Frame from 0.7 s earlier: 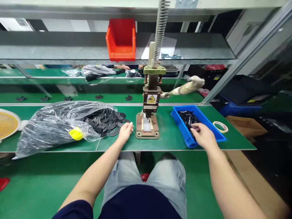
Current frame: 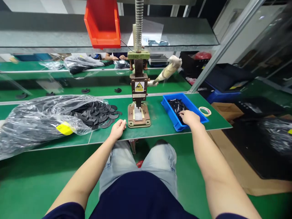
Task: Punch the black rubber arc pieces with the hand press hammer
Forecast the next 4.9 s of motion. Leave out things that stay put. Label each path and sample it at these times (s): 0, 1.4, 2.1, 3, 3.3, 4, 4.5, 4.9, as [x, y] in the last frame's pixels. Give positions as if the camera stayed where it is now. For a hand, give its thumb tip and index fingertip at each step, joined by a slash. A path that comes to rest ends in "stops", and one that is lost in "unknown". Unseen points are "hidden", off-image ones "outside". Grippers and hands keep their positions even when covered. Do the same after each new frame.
tape-wrapped press lever: [167, 72] [167, 72] [157, 97] stops
black rubber arc piece: hidden hidden hidden [116, 115] [115, 115] [122, 115] [126, 108] [134, 106]
left hand: [126, 120]/[126, 125] [131, 115]/[132, 114] [135, 112]/[138, 112] [115, 119]/[115, 115] [113, 119]/[112, 114] [119, 118]/[121, 117] [129, 111]/[125, 113] [138, 108]/[133, 110]

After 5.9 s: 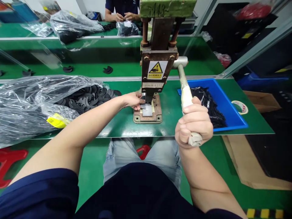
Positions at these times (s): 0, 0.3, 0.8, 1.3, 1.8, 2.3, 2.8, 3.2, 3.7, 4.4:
tape-wrapped press lever: [187, 94] [186, 95] [187, 95] [186, 95] [185, 95] [184, 95] [184, 95] [184, 95] [184, 95] [258, 29]
black rubber arc piece: hidden hidden [122, 101] [125, 102] [129, 99] [134, 95] [140, 100] [141, 101] [140, 100] [137, 106]
left hand: [147, 103]/[143, 102] [149, 103]/[146, 101] [115, 98]/[118, 95] [124, 104]/[123, 100] [125, 104]/[128, 102] [134, 98]/[132, 100] [142, 101]/[138, 101] [144, 101]/[138, 101] [145, 102]/[138, 101] [141, 103]/[135, 105]
right hand: [181, 128]/[183, 128] [180, 128]/[183, 128] [180, 126]/[182, 127] [180, 126]/[182, 127] [179, 125]/[182, 127] [180, 126]/[182, 127] [178, 125]/[183, 126] [180, 127]/[183, 127] [182, 129]/[185, 127] [230, 65]/[274, 25]

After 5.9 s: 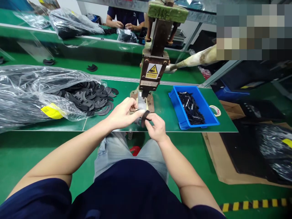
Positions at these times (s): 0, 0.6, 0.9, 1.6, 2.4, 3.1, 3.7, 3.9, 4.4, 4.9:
tape-wrapped press lever: [208, 56] [208, 56] [208, 56] [208, 56] [208, 56] [208, 56] [208, 56] [208, 56] [216, 57] [176, 92]
black rubber arc piece: [145, 117] [133, 108] [128, 94] [126, 69] stops
black rubber arc piece: [139, 116] [130, 108] [127, 95] hidden hidden hidden hidden hidden hidden hidden
small black strip: hidden hidden hidden hidden hidden [146, 124] [147, 128] [140, 110] [143, 100] [141, 101]
left hand: [144, 113]/[137, 111] [135, 107]/[129, 110] [129, 92]/[125, 93] [127, 101]/[126, 108] [129, 108]/[126, 110] [143, 127]/[145, 121] [143, 131]/[145, 128] [136, 112]/[137, 111] [139, 102]/[142, 101] [139, 102]/[142, 102]
right hand: [145, 122]/[145, 120] [152, 121]/[152, 114] [162, 120]/[162, 116] [168, 117]/[163, 116] [190, 107]/[194, 105] [150, 126]/[148, 123] [150, 128]/[147, 125] [169, 111]/[162, 113] [277, 23]/[217, 45] [171, 118]/[173, 122]

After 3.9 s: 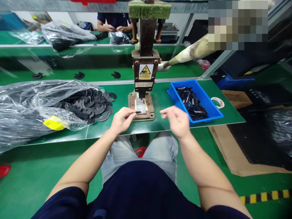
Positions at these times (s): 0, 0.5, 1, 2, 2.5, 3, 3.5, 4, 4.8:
tape-wrapped press lever: [203, 47] [201, 51] [171, 91] stops
small black strip: [138, 112] [141, 101] [139, 102] hidden hidden hidden hidden hidden hidden
black rubber arc piece: hidden hidden hidden [121, 99] [122, 99] [125, 101] [137, 100] [137, 102] [140, 102]
left hand: [135, 114]/[135, 113] [136, 104]/[140, 103] [137, 104]/[140, 103] [120, 99]/[122, 95] [121, 102]/[120, 98] [127, 95]/[125, 97] [141, 98]/[135, 100] [142, 100]/[138, 100] [125, 102]/[119, 99]

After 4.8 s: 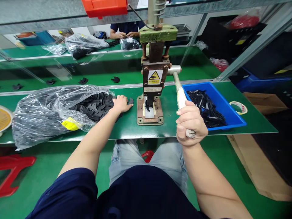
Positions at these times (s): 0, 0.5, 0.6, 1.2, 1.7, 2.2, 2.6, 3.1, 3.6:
tape-wrapped press lever: [181, 97] [181, 96] [180, 97] [177, 96] [177, 97] [176, 96] [215, 38] [216, 53] [216, 53]
black rubber arc piece: [148, 106] [148, 106] [148, 106] [148, 106] [148, 106] [148, 106] [144, 108] [150, 122] [149, 124]
black rubber arc piece: [130, 102] [134, 106] [136, 105] [143, 104] [142, 105] [143, 105] [139, 109] [141, 120] [143, 122]
left hand: [133, 105]/[128, 103] [132, 108]/[134, 106] [136, 107]/[136, 106] [146, 105]/[140, 105] [146, 105]/[141, 105] [147, 105]/[142, 106] [143, 106]/[137, 108] [146, 122]/[138, 122] [150, 122]/[142, 123]
right hand: [176, 125]/[180, 128] [177, 125]/[179, 128] [177, 125]/[180, 128] [176, 125]/[179, 127] [177, 124]/[181, 128] [178, 124]/[181, 128] [212, 88]/[261, 38] [146, 125]/[147, 121] [151, 127]/[150, 123]

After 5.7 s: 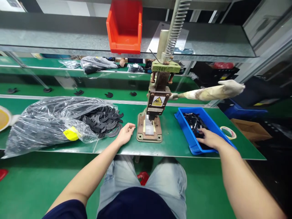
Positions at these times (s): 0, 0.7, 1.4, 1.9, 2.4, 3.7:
tape-wrapped press lever: [208, 94] [208, 94] [208, 94] [208, 94] [206, 95] [177, 118]
small black strip: hidden hidden [160, 151] [155, 152] [144, 123] hidden
left hand: [135, 128]/[135, 126] [135, 131]/[133, 129] [156, 153]/[160, 148] [155, 155]/[152, 154] [144, 124]/[143, 123] [118, 122]/[117, 118]

